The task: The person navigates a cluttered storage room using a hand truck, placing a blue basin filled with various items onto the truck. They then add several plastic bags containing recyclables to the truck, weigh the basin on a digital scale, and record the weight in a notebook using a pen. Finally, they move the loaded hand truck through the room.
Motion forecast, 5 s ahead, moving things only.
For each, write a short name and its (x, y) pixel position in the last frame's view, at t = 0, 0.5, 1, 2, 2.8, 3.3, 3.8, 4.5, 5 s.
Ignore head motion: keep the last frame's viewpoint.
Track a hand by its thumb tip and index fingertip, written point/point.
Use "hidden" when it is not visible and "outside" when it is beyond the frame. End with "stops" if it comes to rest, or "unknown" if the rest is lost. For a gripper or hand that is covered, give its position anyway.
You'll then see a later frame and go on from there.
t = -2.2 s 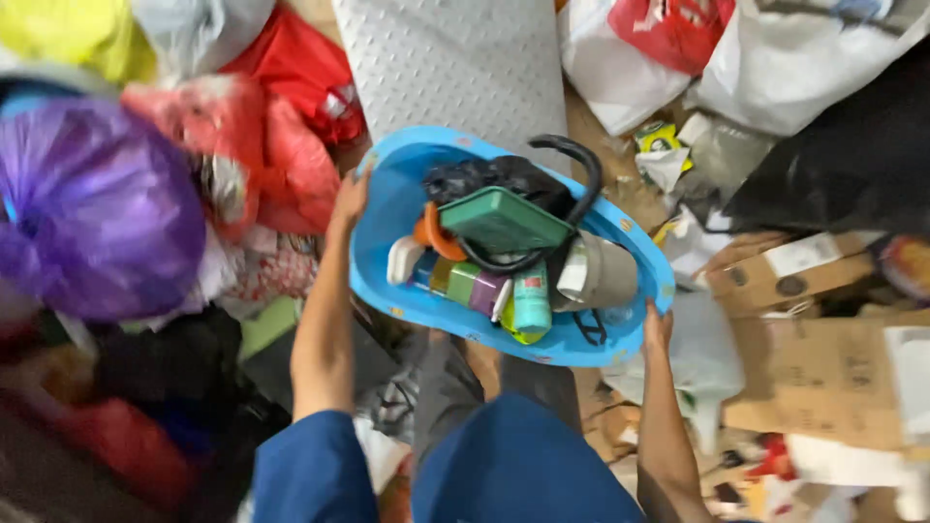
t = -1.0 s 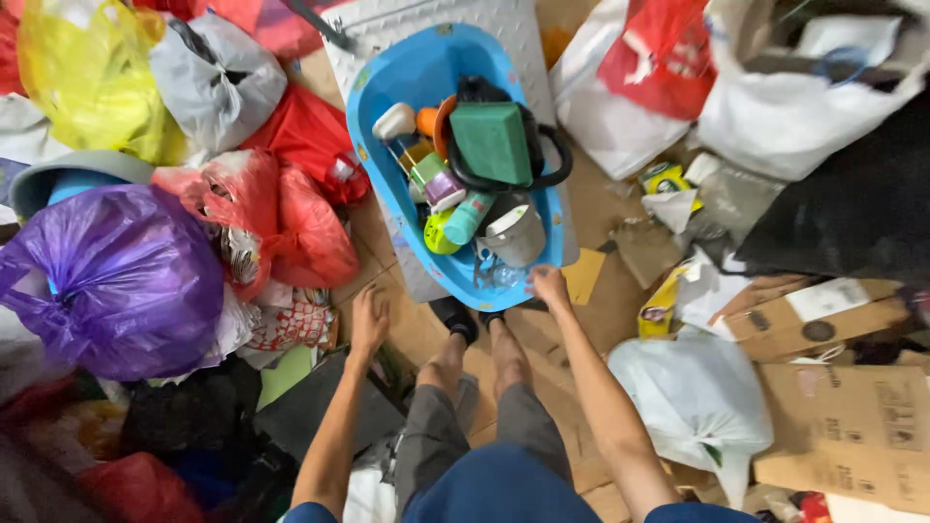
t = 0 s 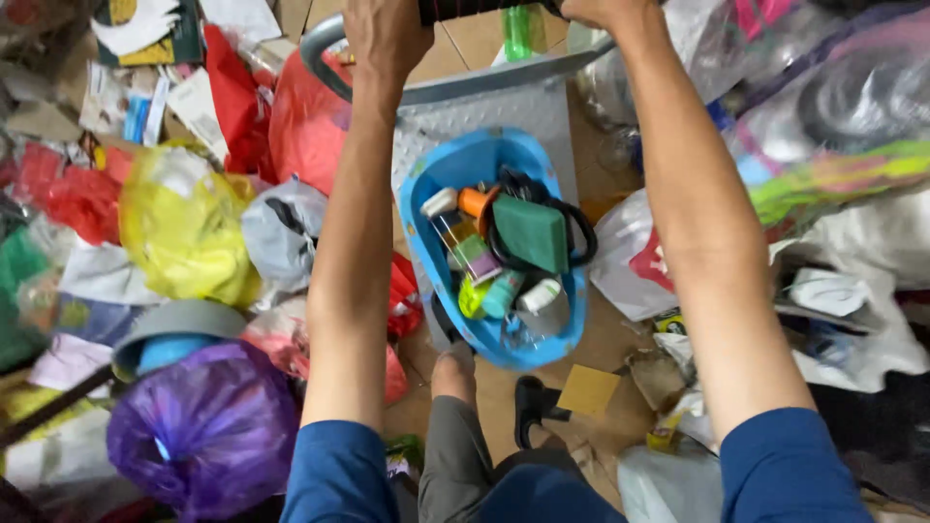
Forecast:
blue plastic basin filled with items: (494, 247) (464, 76) outside outside outside outside outside outside outside
grey metal platform hand truck: (484, 167) outside outside outside outside outside outside outside outside
left hand: (418, 19)/(410, 14) outside outside outside outside outside outside outside outside

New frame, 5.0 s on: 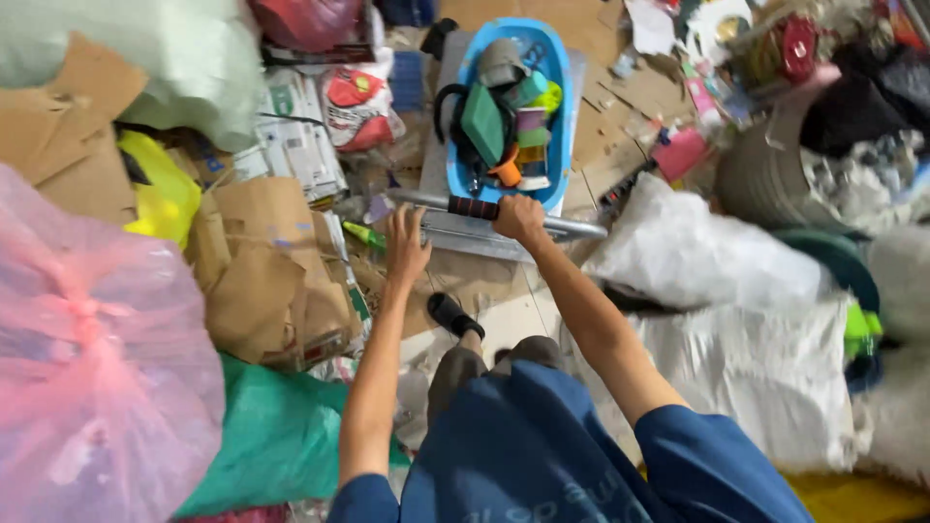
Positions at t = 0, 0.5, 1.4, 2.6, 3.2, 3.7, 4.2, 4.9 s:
blue plastic basin filled with items: (509, 116) (557, 197) (560, 288) (557, 355) (543, 365) (563, 471) outside outside
grey metal platform hand truck: (501, 157) (551, 234) (552, 327) (551, 391) (535, 395) (557, 499) outside outside
left hand: (429, 237)/(423, 209) (509, 308)/(495, 296) (478, 376)/(467, 360) (480, 439)/(467, 428) (434, 424)/(423, 410) unknown
right hand: (500, 213)/(506, 208) (564, 307)/(564, 300) (529, 381)/(532, 380) (529, 422)/(530, 416) (504, 421)/(504, 419) (512, 519)/(510, 516) outside outside

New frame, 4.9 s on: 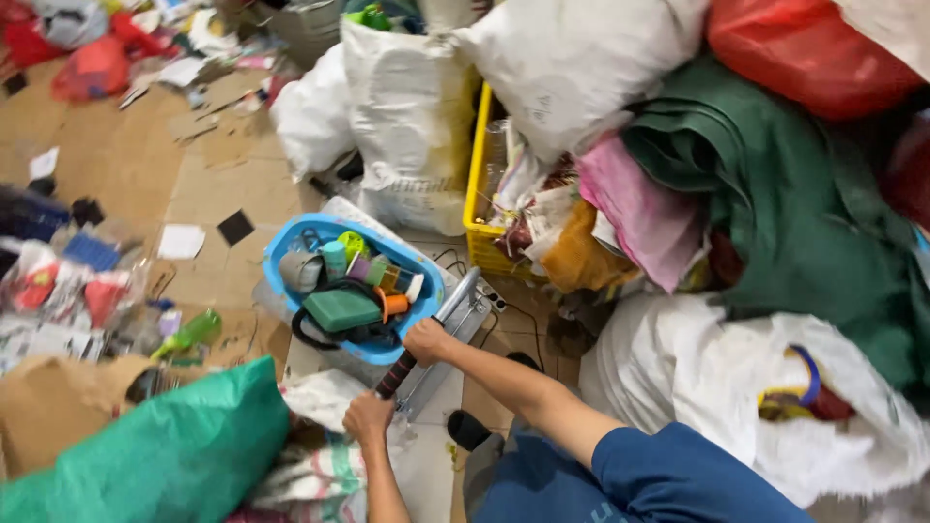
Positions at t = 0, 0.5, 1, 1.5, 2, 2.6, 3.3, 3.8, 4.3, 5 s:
blue plastic basin filled with items: (352, 288) (376, 291) (398, 314) (393, 291) (330, 269) (301, 253) (325, 258) (261, 228) (160, 185) (144, 167)
grey metal platform hand truck: (381, 312) (407, 312) (426, 332) (419, 311) (361, 292) (333, 275) (353, 275) (285, 250) (184, 203) (163, 183)
left hand: (392, 386)/(375, 394) (429, 394)/(416, 400) (480, 402)/(468, 406) (437, 406)/(427, 405) (334, 412)/(324, 413) (333, 378)/(319, 383) (362, 404)/(350, 404) (270, 368)/(257, 367) (176, 306)/(170, 304) (168, 277)/(163, 276)
right hand: (423, 353)/(423, 348) (455, 349)/(454, 346) (503, 353)/(498, 348) (464, 355)/(464, 350) (363, 373)/(365, 371) (358, 340)/(359, 336) (388, 354)/(386, 350) (295, 323)/(297, 321) (205, 265)/(206, 262) (199, 241)/(197, 237)

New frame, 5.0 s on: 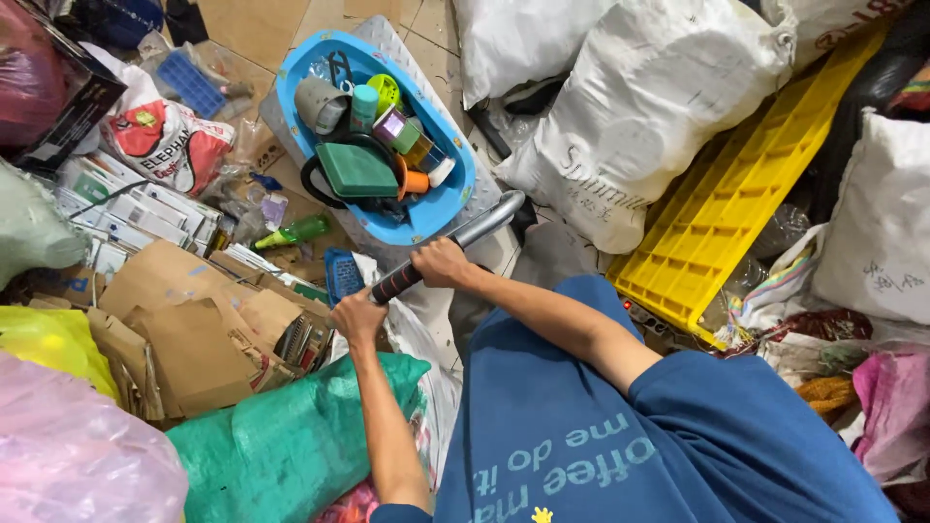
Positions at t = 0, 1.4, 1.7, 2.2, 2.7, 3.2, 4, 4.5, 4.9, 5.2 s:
blue plastic basin filled with items: (375, 138) (291, 43) (301, 38) (304, 40) (357, 149) (422, 188) (385, 211) (431, 225) (441, 248) (445, 269)
grey metal platform hand truck: (392, 167) (318, 85) (321, 81) (327, 86) (377, 176) (440, 206) (404, 240) (450, 253) (461, 273) (467, 301)
left hand: (379, 295)/(372, 289) (256, 195)/(244, 183) (260, 202)/(254, 191) (263, 211)/(255, 200) (328, 241)/(319, 238) (403, 258)/(400, 253) (430, 274)/(435, 270) (465, 298)/(465, 296) (471, 349)/(474, 344) (455, 375)/(448, 363)
right hand: (426, 270)/(424, 262) (301, 169)/(300, 158) (308, 177)/(307, 167) (312, 184)/(312, 176) (371, 193)/(371, 189) (447, 216)/(440, 211) (473, 243)/(473, 239) (507, 267)/(503, 262) (522, 318)/(519, 314) (513, 351)/(509, 345)

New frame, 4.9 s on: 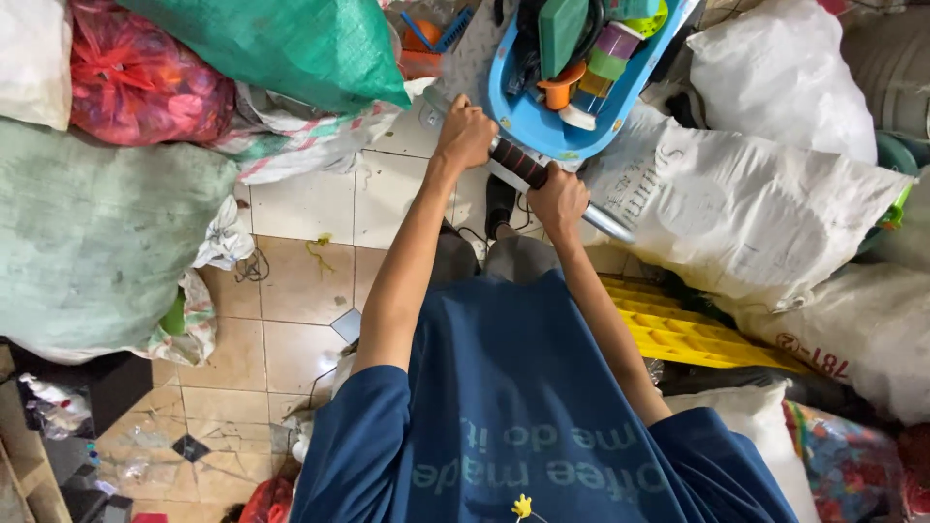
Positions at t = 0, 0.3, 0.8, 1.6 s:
blue plastic basin filled with items: (578, 61) (554, 76) (531, 77) (557, 62)
grey metal platform hand truck: (552, 99) (521, 118) (501, 117) (513, 120)
left hand: (478, 141)/(484, 142) (440, 134)/(452, 119) (410, 169)/(406, 150) (513, 165)/(501, 164)
right hand: (543, 182)/(546, 178) (499, 188)/(504, 182) (450, 206)/(463, 192) (654, 169)/(650, 157)

